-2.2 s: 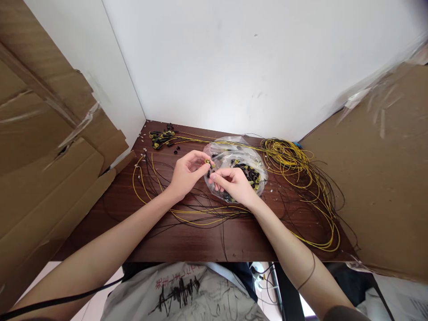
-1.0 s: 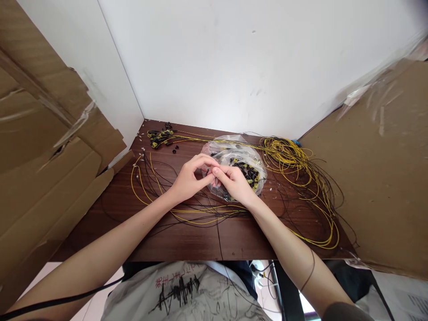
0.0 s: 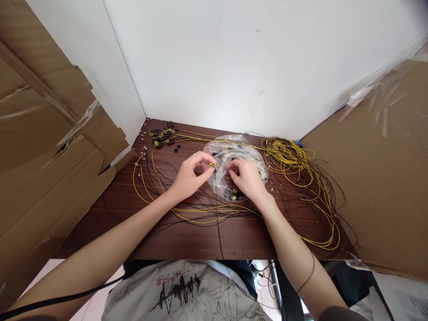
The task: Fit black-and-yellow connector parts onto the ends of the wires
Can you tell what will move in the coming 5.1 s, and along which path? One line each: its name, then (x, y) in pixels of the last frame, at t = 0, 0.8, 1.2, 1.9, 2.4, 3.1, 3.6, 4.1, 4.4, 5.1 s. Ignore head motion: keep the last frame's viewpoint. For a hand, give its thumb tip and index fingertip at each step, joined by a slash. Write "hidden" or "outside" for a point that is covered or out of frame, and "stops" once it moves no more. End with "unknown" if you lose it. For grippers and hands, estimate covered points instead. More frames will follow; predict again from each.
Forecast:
right hand: (232, 171)/(226, 169) (238, 168)/(230, 167) (226, 165)/(221, 165) (222, 168)/(216, 171) (222, 169)/(216, 173) (222, 169)/(215, 171) (221, 170)/(215, 169) (220, 166)/(217, 165) (218, 168)/(215, 167) (217, 170)/(219, 171)

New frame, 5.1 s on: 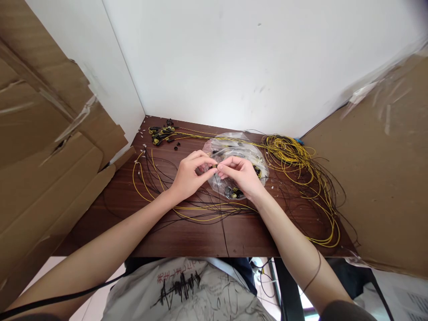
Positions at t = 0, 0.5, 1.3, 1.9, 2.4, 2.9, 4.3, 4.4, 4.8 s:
black-and-yellow connector: (217, 167) (217, 167) (216, 165) (216, 165) (217, 165) hidden (220, 170) (221, 172) (221, 175)
left hand: (217, 169)/(219, 167) (217, 169)/(219, 167) (216, 168)/(219, 164) (216, 168)/(219, 165) (216, 168)/(219, 165) (218, 170)/(221, 167) (219, 171)/(225, 168) (219, 173)/(226, 170) (221, 175)/(228, 174)
right hand: (217, 168)/(220, 169) (217, 167)/(222, 170) (217, 167)/(219, 167) (219, 164)/(219, 168) (218, 162)/(214, 168) (218, 165)/(211, 171) (218, 178)/(214, 171) (220, 180)/(215, 172) (219, 184)/(213, 172)

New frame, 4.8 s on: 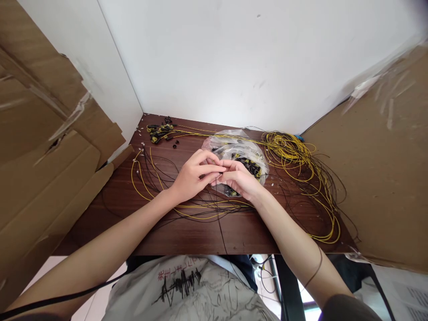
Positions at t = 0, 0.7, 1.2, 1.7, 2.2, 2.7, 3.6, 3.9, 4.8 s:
black-and-yellow connector: (220, 173) (213, 160) (211, 157) (210, 153) hidden hidden (168, 123) (169, 122) (162, 127)
thin black wire: (220, 227) (221, 226) (221, 225) (218, 222) (221, 221) (241, 144) (235, 134) (234, 132) hidden
left hand: (220, 173)/(228, 172) (213, 162)/(218, 159) (209, 159)/(215, 154) (208, 157)/(213, 151) (213, 161)/(217, 158) (201, 133)/(206, 133) (165, 124)/(169, 127) (165, 123)/(170, 119) (245, 181)/(246, 184)
right hand: (218, 182)/(213, 170) (237, 169)/(243, 162) (246, 168)/(254, 165) (220, 160)/(216, 157) (215, 155)/(207, 163) (243, 149)/(233, 141) (309, 141)/(300, 139) (289, 137)/(284, 133) (212, 208)/(215, 159)

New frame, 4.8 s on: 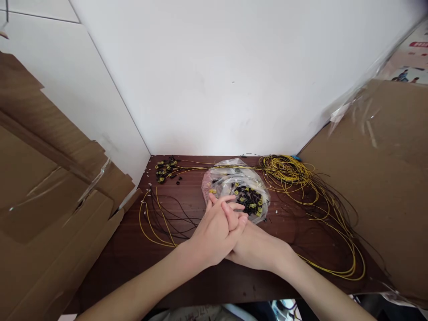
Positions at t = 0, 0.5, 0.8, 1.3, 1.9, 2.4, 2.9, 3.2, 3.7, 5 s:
bundle of yellow and black wires: (175, 236) (175, 236) (175, 236) (175, 236) (207, 235) stops
thin black wire strands: hidden hidden hidden hidden hidden hidden hidden (181, 219) (180, 220) (203, 202)
left hand: (245, 217)/(248, 218) (231, 243)/(232, 203) (176, 260)/(192, 214) (184, 246)/(195, 218) (191, 227)/(195, 228) (198, 232)/(201, 234) (169, 190)/(176, 193) (169, 205)/(174, 207) (173, 208)/(172, 213) (190, 195)/(190, 186)
right hand: (217, 247)/(215, 197) (225, 234)/(210, 209) (269, 194)/(263, 221) (244, 225)/(236, 221) (220, 246)/(215, 236) (205, 242)/(212, 238) (215, 212)/(228, 221) (218, 211)/(231, 224) (214, 220)/(229, 230) (216, 216)/(206, 215)

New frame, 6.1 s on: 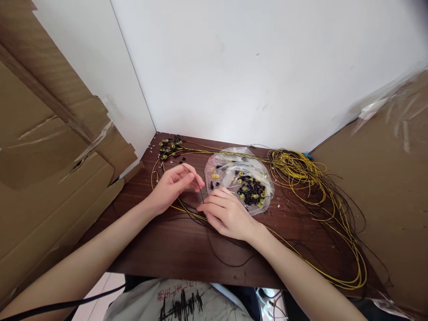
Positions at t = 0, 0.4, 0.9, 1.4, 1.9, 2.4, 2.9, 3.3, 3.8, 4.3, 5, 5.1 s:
thin black wire strands: (202, 195) (206, 193) (207, 194) (198, 182) (196, 200) (206, 204) (201, 202) (202, 200) (204, 202) (204, 208) (199, 189) (197, 188)
left hand: (197, 176)/(196, 179) (199, 187)/(204, 187) (202, 196)/(210, 196) (186, 168)/(187, 168) (192, 174)/(189, 177) (203, 205)/(208, 209) (195, 195)/(192, 206) (187, 175)/(184, 179) (198, 196)/(203, 203) (196, 201)/(205, 207) (187, 170)/(191, 170) (184, 166)/(185, 165)
right hand: (206, 213)/(197, 213) (208, 208)/(201, 210) (212, 203)/(203, 204) (210, 208)/(201, 208) (207, 214)/(198, 213) (206, 216)/(198, 215) (203, 216)/(199, 214) (199, 223)/(205, 224) (199, 224)/(208, 226) (200, 223)/(207, 225) (203, 220)/(198, 217) (203, 220)/(199, 217)

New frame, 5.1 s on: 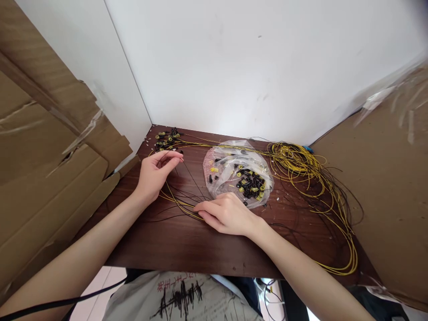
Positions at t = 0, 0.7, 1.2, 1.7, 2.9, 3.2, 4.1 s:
thin black wire strands: (195, 182) (208, 194) (212, 193) (206, 201) (195, 170) (199, 164) (198, 180)
left hand: (181, 159)/(182, 158) (202, 193)/(203, 196) (210, 201)/(214, 194) (209, 209)/(213, 209) (174, 152)/(173, 153) (181, 158)/(181, 158) (189, 166)/(192, 172)
right hand: (201, 214)/(197, 211) (203, 210)/(195, 209) (201, 212)/(194, 211) (202, 213)/(202, 215) (223, 188)/(212, 184) (241, 169)/(235, 160) (213, 196)/(195, 194)

